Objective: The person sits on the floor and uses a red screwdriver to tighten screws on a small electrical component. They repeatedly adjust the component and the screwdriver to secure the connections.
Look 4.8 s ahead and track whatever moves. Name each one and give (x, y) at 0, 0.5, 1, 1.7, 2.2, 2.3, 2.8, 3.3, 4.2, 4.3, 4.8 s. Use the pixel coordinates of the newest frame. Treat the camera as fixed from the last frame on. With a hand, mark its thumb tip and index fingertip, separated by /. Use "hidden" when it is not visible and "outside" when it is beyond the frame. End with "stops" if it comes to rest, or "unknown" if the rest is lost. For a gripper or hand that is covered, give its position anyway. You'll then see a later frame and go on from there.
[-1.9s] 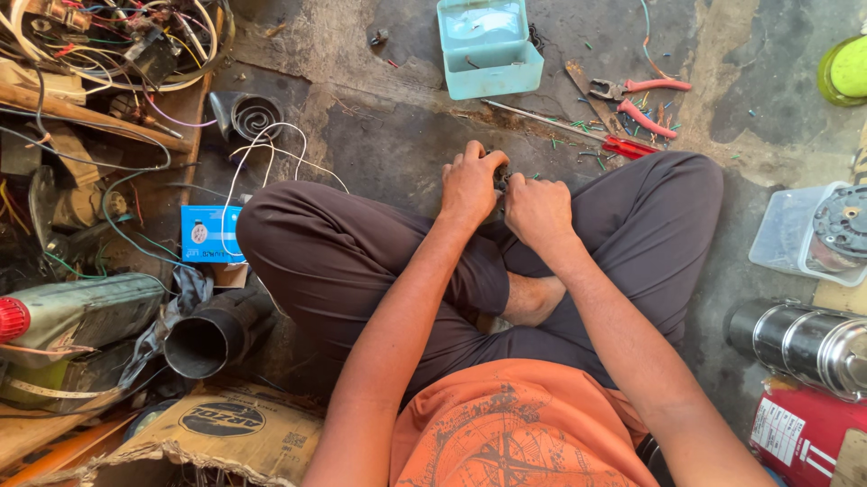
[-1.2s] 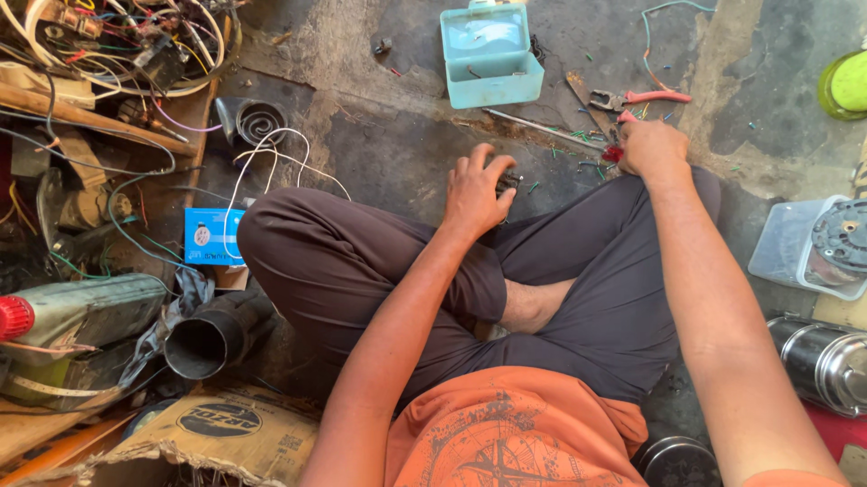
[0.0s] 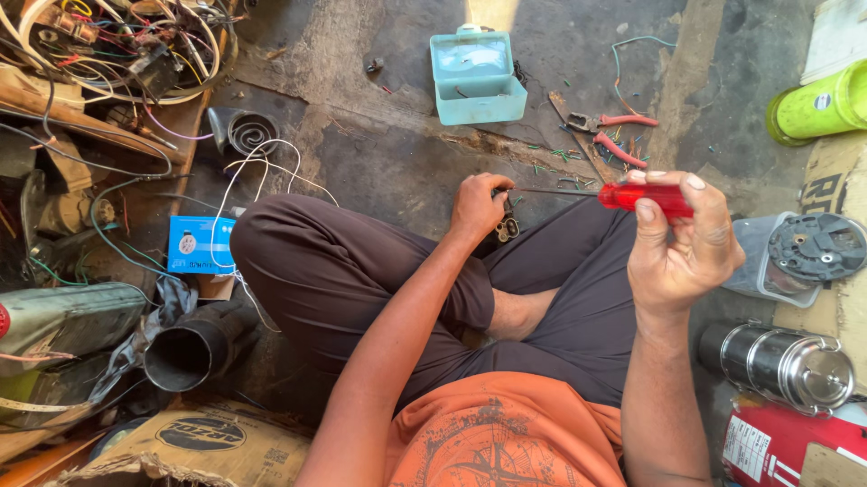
red-handled screwdriver: (599, 195) (589, 195) (586, 189) (578, 182) (576, 178) (576, 176) (585, 166) (580, 172) (571, 174) stops
right hand: (644, 195)/(683, 176) (632, 197)/(671, 176) (631, 190)/(671, 160) (615, 165)/(635, 140) (590, 148)/(624, 120) (601, 144)/(636, 113) (625, 136)/(659, 93) (613, 150)/(633, 115) (599, 157)/(619, 120) (602, 155)/(611, 121) (592, 148)/(611, 114)

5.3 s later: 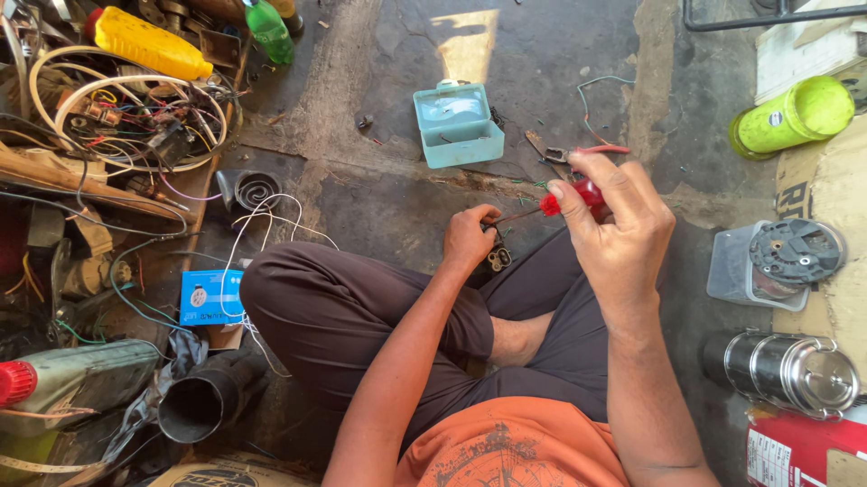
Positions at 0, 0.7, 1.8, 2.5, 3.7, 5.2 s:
red-handled screwdriver: (545, 207) (545, 199) (542, 205) (542, 205) (537, 209) (557, 246)
left hand: (494, 229)/(496, 212) (499, 225)/(499, 216) (492, 238)/(495, 218) (491, 239)/(492, 222) (480, 241)/(494, 220) (474, 250)/(493, 248)
right hand: (560, 183)/(578, 151) (576, 182)/(582, 151) (553, 182)/(566, 156) (560, 182)/(582, 148) (552, 206)/(560, 157) (569, 245)/(610, 212)

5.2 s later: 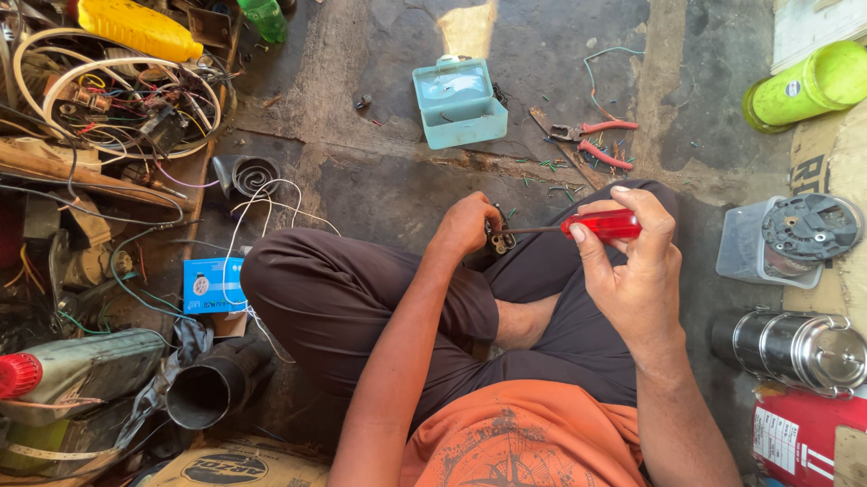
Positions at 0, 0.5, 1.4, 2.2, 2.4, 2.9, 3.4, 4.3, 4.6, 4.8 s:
red-handled screwdriver: (564, 227) (548, 232) (547, 237) (543, 238) (547, 236) (540, 233) (543, 232) (545, 228) (540, 235) (546, 228)
left hand: (478, 233)/(497, 230) (480, 232)/(496, 230) (476, 227)/(494, 226) (487, 223)/(483, 202) stops
right hand: (576, 226)/(620, 190) (557, 242)/(582, 205) (568, 230)/(583, 200) (574, 248)/(597, 210) (559, 233)/(583, 195) (551, 238)/(565, 196) (559, 238)/(601, 177) (549, 222)/(561, 188) (553, 234)/(556, 204) (558, 223)/(571, 186)

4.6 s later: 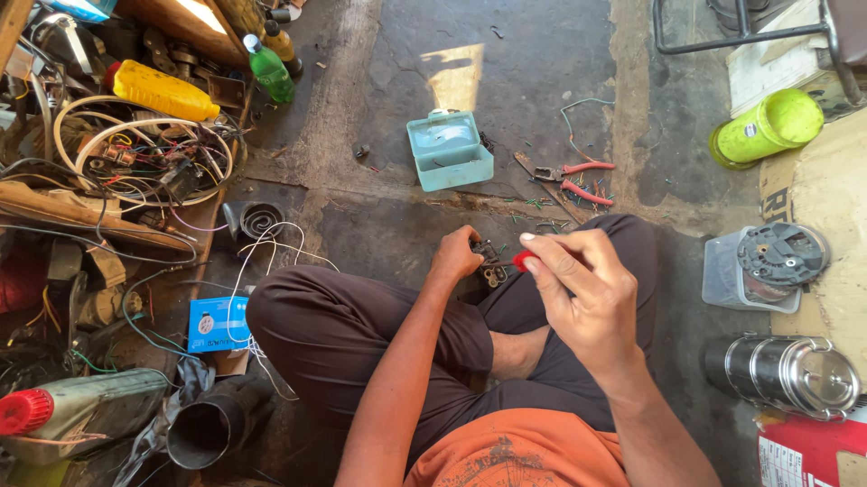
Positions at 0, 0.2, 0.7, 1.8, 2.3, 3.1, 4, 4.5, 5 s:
red-handled screwdriver: (519, 261) (524, 255) (522, 259) (515, 269) (506, 261) (492, 266) (514, 262) (496, 263) (506, 264)
right hand: (530, 260)/(530, 233) (534, 250)/(543, 217) (527, 257)/(543, 224) (566, 290)/(562, 268) (560, 271)/(548, 252) (545, 285)/(530, 267) (567, 278)/(554, 260) (560, 277)/(539, 249) (554, 282)/(537, 261)

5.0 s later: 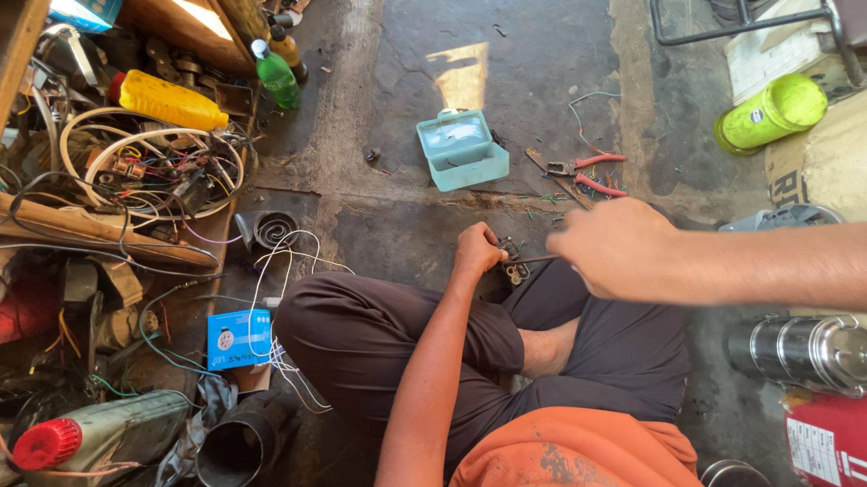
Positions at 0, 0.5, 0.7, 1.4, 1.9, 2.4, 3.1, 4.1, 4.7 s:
red-handled screwdriver: (545, 258) (539, 261) (537, 262) (551, 251) (560, 255) (551, 256) (548, 251) (562, 252) (554, 267)
left hand: (506, 254)/(490, 244) (505, 255)/(491, 244) (505, 255)/(491, 245) (505, 254)/(491, 244) (507, 253)/(492, 242) (507, 255)/(491, 243) (509, 253)/(500, 238) (510, 252)/(503, 235) (509, 251)/(508, 232)
right hand: (597, 274)/(576, 253) (597, 271)/(579, 253) (589, 279)/(567, 256) (587, 256)/(582, 230) (608, 265)/(591, 244) (613, 276)/(586, 251) (564, 246)/(574, 229) (593, 256)/(588, 215) (607, 290)/(606, 270)

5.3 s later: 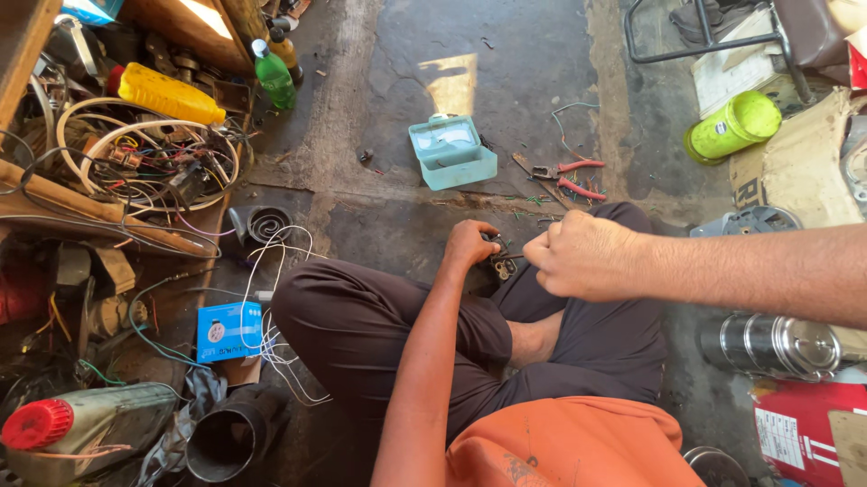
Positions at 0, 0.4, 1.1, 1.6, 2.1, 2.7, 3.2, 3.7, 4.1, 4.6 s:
red-handled screwdriver: (516, 256) (536, 244) (593, 214) (603, 163) (617, 162) (617, 170) (615, 167) (600, 174) (595, 177) (592, 180)
left hand: (498, 248)/(495, 231) (497, 248)/(495, 230) (502, 237)/(494, 233) (379, 345)/(344, 330) outside/(408, 480) outside outside outside outside (449, 464)/(448, 415)
right hand: (572, 278)/(573, 266) (568, 243)/(552, 236) (666, 165)/(634, 200) (636, 119)/(629, 146) (652, 137)/(645, 153) (658, 143)/(651, 163) (658, 140)/(650, 161) (639, 144)/(634, 165) (630, 145)/(627, 165) (628, 147)/(624, 165)

